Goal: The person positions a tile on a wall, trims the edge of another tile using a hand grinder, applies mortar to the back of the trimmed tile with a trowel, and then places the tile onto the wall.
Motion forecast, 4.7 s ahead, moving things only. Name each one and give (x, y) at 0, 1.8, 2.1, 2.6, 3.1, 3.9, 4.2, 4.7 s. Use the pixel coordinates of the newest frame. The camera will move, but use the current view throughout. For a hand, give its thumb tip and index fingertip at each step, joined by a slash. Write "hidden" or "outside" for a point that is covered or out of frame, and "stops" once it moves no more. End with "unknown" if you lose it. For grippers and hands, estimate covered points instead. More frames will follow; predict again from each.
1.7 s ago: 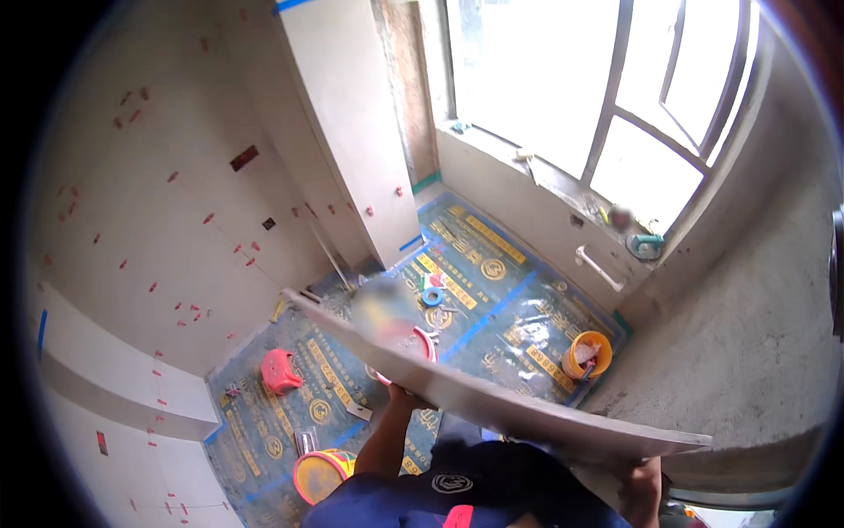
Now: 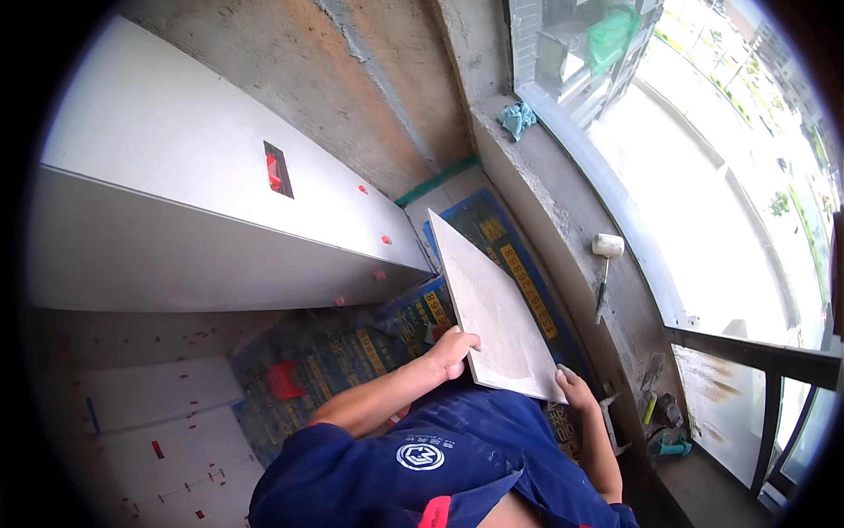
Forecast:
large grey tile: (496, 314) (460, 203) (454, 192) (454, 190) (458, 186) (454, 179) (451, 176) (444, 169)
left hand: (479, 345)/(489, 329) (402, 186)/(404, 188) (384, 175)/(391, 176) (376, 171)/(388, 167) (384, 172)/(386, 167) (418, 153)/(423, 163) (412, 151)/(416, 162) (405, 149)/(411, 161)
right hand: (556, 373)/(559, 367) (532, 217)/(529, 217) (526, 196)/(521, 199) (522, 185)/(516, 186) (518, 189)/(529, 181) (518, 182)/(527, 174) (509, 172)/(519, 163) (504, 156)/(515, 147)

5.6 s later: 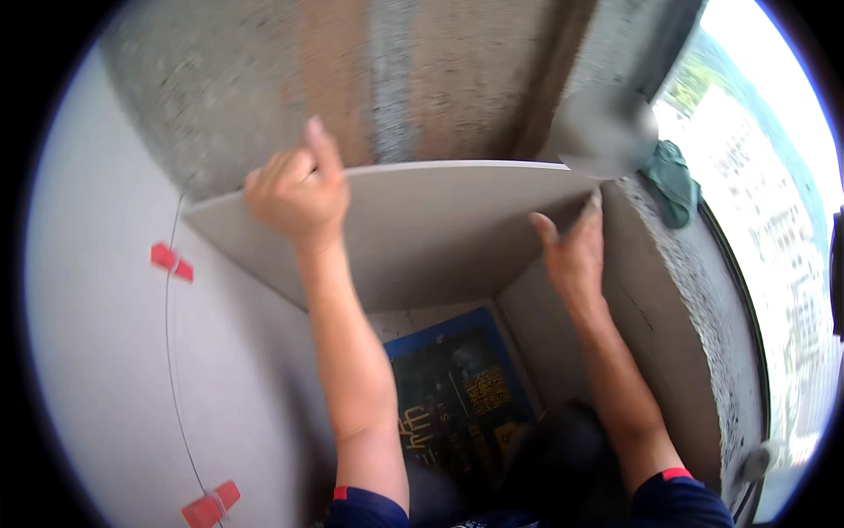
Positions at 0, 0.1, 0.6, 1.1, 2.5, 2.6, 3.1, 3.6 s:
large grey tile: (422, 238) (447, 234) (440, 215) (448, 217) (391, 207) (407, 203) (434, 191) (397, 210)
left hand: (315, 124)/(316, 176) (326, 124)/(325, 173) (321, 102)/(312, 144) (331, 94)/(312, 129) (364, 133)/(324, 130) (367, 131)/(330, 122) (340, 134)/(309, 117) (374, 150)/(340, 125)
right hand: (537, 217)/(596, 188) (539, 214)/(600, 170) (465, 167)/(487, 136) (459, 152)/(484, 125) (440, 139)/(478, 100) (431, 140)/(469, 103) (437, 130)/(466, 97) (459, 135)/(487, 102)

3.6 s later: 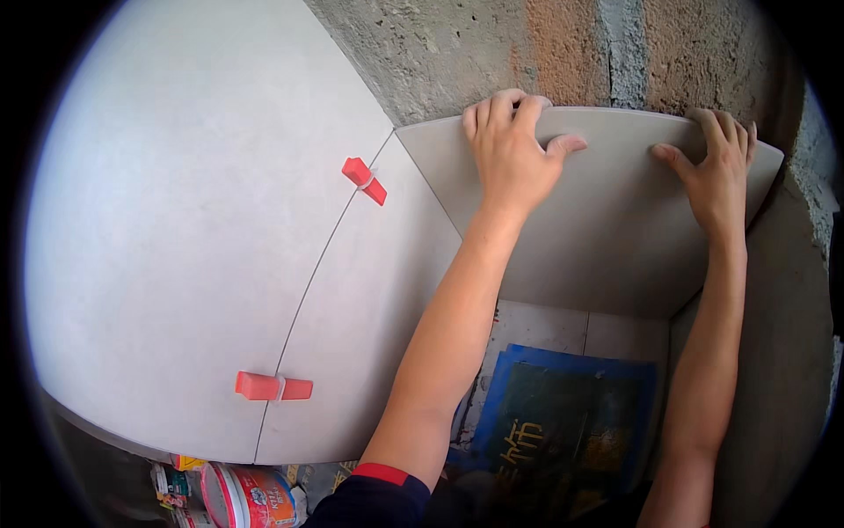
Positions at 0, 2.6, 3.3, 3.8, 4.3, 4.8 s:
large grey tile: (593, 211) (607, 238) (601, 187) (610, 208) (599, 213) (599, 224)
left hand: (579, 141)/(544, 106) (556, 142)/(536, 100) (515, 142)/(487, 101) (569, 146)/(538, 99) (555, 148)/(526, 98) (554, 149)/(532, 101)
right hand: (669, 146)/(699, 114) (703, 142)/(745, 108) (649, 142)/(692, 94) (704, 154)/(728, 116) (707, 138)/(729, 115) (706, 134)/(732, 108)

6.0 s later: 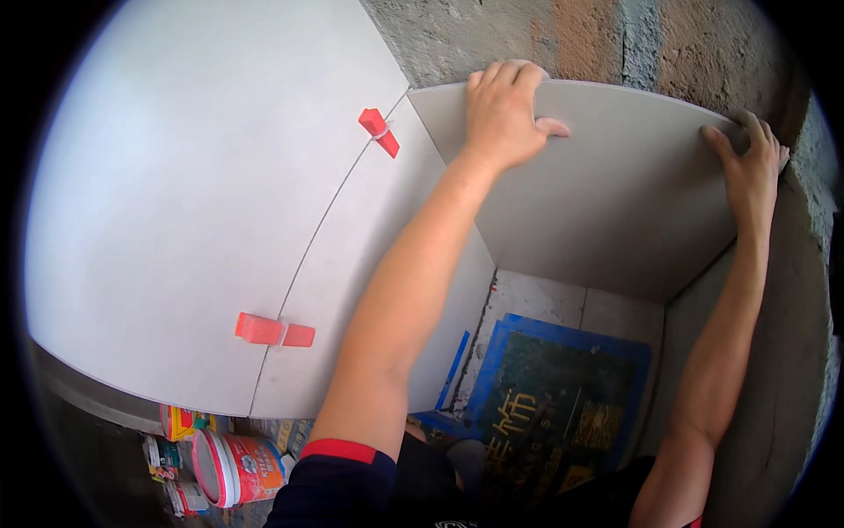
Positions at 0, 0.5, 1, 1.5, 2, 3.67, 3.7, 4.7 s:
large grey tile: (607, 185) (620, 193) (597, 185) (605, 196) (625, 265) hidden hidden (148, 527)
left hand: (564, 126)/(539, 76) (561, 111)/(528, 75) (562, 126)/(531, 99) (546, 136)/(523, 116) (539, 150)/(523, 114) unknown
right hand: (714, 127)/(738, 111) (753, 147)/(792, 119) (728, 148)/(750, 118) (705, 173)/(716, 160) (754, 408)/(768, 422) unknown

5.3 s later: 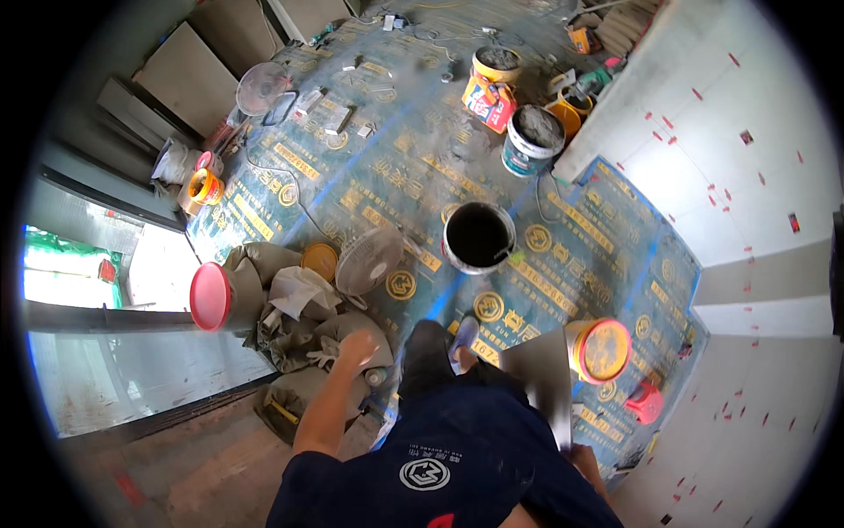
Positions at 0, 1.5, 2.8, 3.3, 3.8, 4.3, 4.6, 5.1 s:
large grey tile: (543, 383) (510, 29) (493, 75) stops
teal angle grinder: hidden hidden hidden (450, 72) (444, 71) (439, 69) (434, 68) (421, 60)
left hand: (375, 346)/(373, 342) (432, 8)/(430, 27) (450, 69)/(446, 76) (435, 67)/(437, 68) (440, 81)/(451, 84) (431, 65)/(437, 72) (430, 66)/(440, 72) (420, 60)/(414, 62)
right hand: (560, 451)/(566, 454) (582, 29)/(584, 35) (507, 93)/(514, 101) (425, 75)/(420, 77) (431, 77)/(429, 80) (438, 80)/(446, 79) (436, 76)/(441, 78) (419, 76)/(427, 81)

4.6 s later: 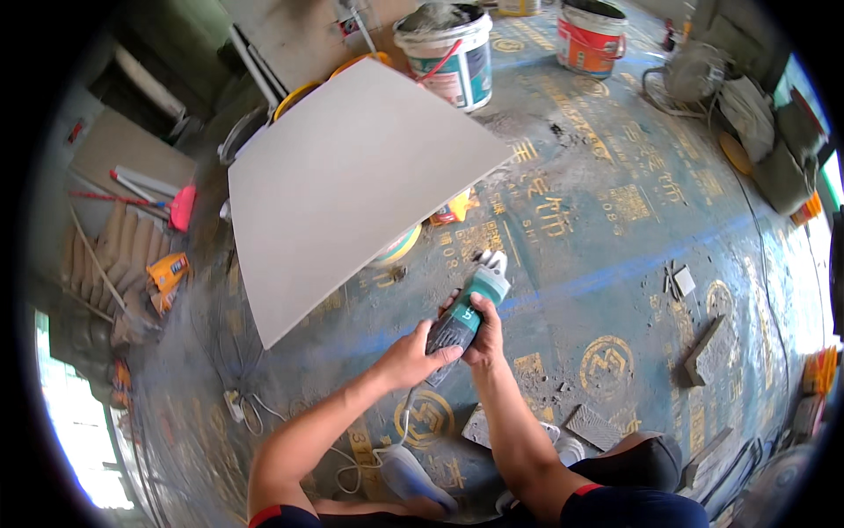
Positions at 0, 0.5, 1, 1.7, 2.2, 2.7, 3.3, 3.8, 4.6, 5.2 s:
teal angle grinder: (467, 314) (515, 321) (444, 328) (323, 397) (318, 396) (325, 377) (347, 367) (422, 307) (531, 238) (509, 242)
left hand: (455, 355)/(439, 328) (478, 388)/(521, 364) (477, 394)/(450, 351) (252, 298)/(265, 310) (263, 297)/(272, 303) (262, 298)/(269, 304) (256, 295)/(267, 299) (258, 281)/(271, 282) (252, 282)/(264, 282) (251, 283)/(266, 283)
right hand: (474, 297)/(460, 293) (542, 294)/(520, 284) (463, 324)/(473, 290) (348, 418)/(354, 379) (341, 420)/(347, 382) (346, 403)/(358, 367) (361, 395)/(377, 354) (426, 340)/(442, 299) (516, 255)/(521, 241) (499, 269)/(507, 245)

